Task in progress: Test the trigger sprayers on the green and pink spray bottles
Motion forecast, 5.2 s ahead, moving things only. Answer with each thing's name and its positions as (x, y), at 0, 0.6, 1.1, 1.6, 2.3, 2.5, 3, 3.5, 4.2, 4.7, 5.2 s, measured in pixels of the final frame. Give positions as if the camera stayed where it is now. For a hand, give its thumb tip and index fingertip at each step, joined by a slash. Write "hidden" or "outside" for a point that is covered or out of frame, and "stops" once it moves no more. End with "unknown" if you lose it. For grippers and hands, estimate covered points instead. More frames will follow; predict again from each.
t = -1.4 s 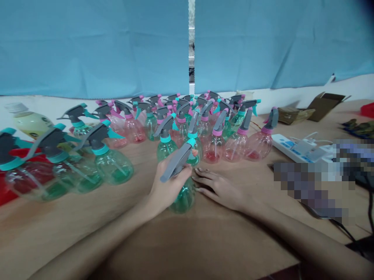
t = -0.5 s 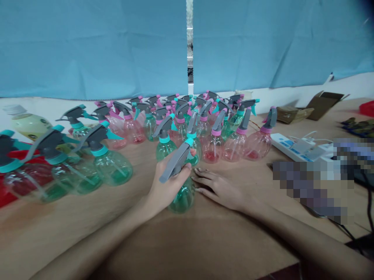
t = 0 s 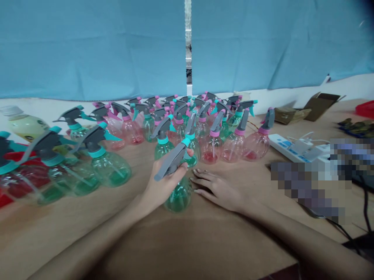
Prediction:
left hand: (187, 162)/(191, 154) (182, 168)/(188, 164) (182, 167)/(188, 165) (183, 165)/(190, 153) (183, 165)/(189, 156) (182, 165)/(189, 158) (182, 165)/(190, 152) (181, 166)/(189, 161) (183, 165)/(190, 152) (185, 163)/(190, 151) (185, 164)/(192, 155)

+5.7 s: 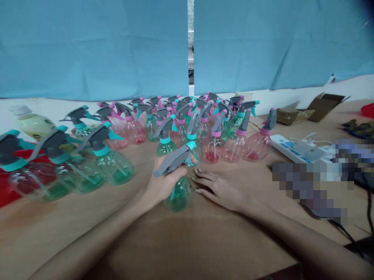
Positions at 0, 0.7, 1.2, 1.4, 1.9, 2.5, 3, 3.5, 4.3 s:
green spray bottle with grey trigger head: (176, 184) (178, 185) (161, 186) (142, 188) (136, 175) (141, 162) (141, 158) stops
green spray bottle with grey trigger head: (166, 146) (166, 146) (166, 146) (166, 146) (166, 146) (166, 146) (166, 146) (166, 146) (165, 160)
left hand: (186, 169)/(193, 165) (188, 162)/(193, 155) (170, 166)/(168, 152) (153, 171)/(147, 150) (107, 219)/(108, 196) (101, 257)/(115, 236) (113, 219)/(121, 206) (134, 217)/(141, 206) (148, 217)/(153, 205)
right hand: (199, 192)/(191, 180) (198, 193)/(192, 181) (157, 218)/(166, 175) (127, 217)/(148, 174) (123, 191)/(142, 166) (130, 174)/(145, 151) (143, 172)/(150, 156) (158, 160)/(174, 141) (163, 165)/(178, 149)

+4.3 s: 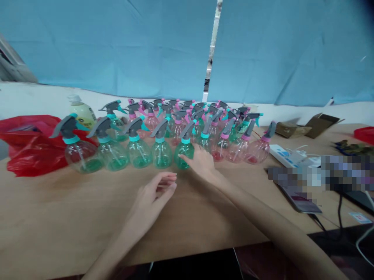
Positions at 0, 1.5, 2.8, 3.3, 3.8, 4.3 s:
green spray bottle with grey trigger head: (185, 149) (193, 180) (189, 184) (189, 186) stops
left hand: (175, 184)/(176, 179) (197, 168)/(200, 155) (191, 174)/(199, 162) (192, 175)/(196, 173) (194, 174)/(199, 159) (193, 175)/(198, 161)
right hand: (180, 154)/(192, 143) (184, 201)/(191, 175) (201, 203)/(197, 188) stops

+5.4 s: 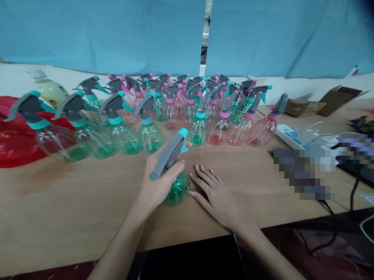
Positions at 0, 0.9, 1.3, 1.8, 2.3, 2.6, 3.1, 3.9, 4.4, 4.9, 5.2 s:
left hand: (183, 161)/(190, 145) (183, 165)/(191, 153) (184, 165)/(191, 146) (183, 165)/(191, 147) (183, 165)/(192, 147) (184, 165)/(193, 149) (182, 163)/(190, 158) (184, 162)/(193, 144) (184, 162)/(193, 146) (184, 163)/(192, 143) (185, 165)/(196, 149)

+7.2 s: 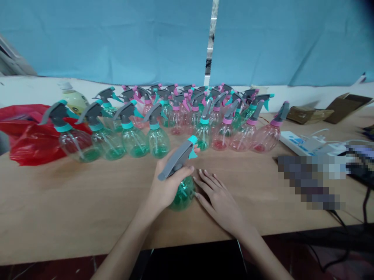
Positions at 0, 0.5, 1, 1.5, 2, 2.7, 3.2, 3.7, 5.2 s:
green spray bottle with grey trigger head: (180, 182) (180, 184) (179, 184) (182, 181) (179, 168) (177, 136) (175, 130) (180, 128) (180, 128)
green spray bottle with grey trigger head: (203, 129) (203, 129) (203, 129) (203, 129) (203, 129) (203, 129) (203, 129) (201, 130) (184, 180)
left hand: (192, 166)/(196, 150) (190, 167)/(196, 154) (189, 167)/(196, 159) (192, 159)/(195, 151) (178, 163)/(171, 137) (156, 183)/(159, 175) (146, 184)/(150, 172) unknown

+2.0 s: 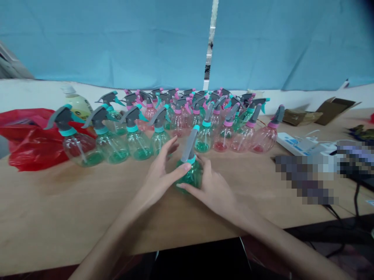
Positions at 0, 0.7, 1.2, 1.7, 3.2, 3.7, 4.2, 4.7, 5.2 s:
green spray bottle with grey trigger head: (189, 167) (182, 138) (180, 133) (186, 130) stops
green spray bottle with grey trigger head: (205, 132) (205, 132) (205, 132) (203, 132) (191, 180) (189, 168) (192, 165) stops
left hand: (188, 163)/(179, 139) (163, 184)/(165, 177) (154, 185)/(157, 174) unknown
right hand: (181, 184)/(195, 157) (179, 150)/(189, 134) (178, 144)/(189, 128) (198, 131)/(210, 122) (195, 201)/(199, 170) (215, 177)/(214, 163) (215, 176)/(214, 163) (215, 182)/(215, 168) (215, 182)/(215, 168)

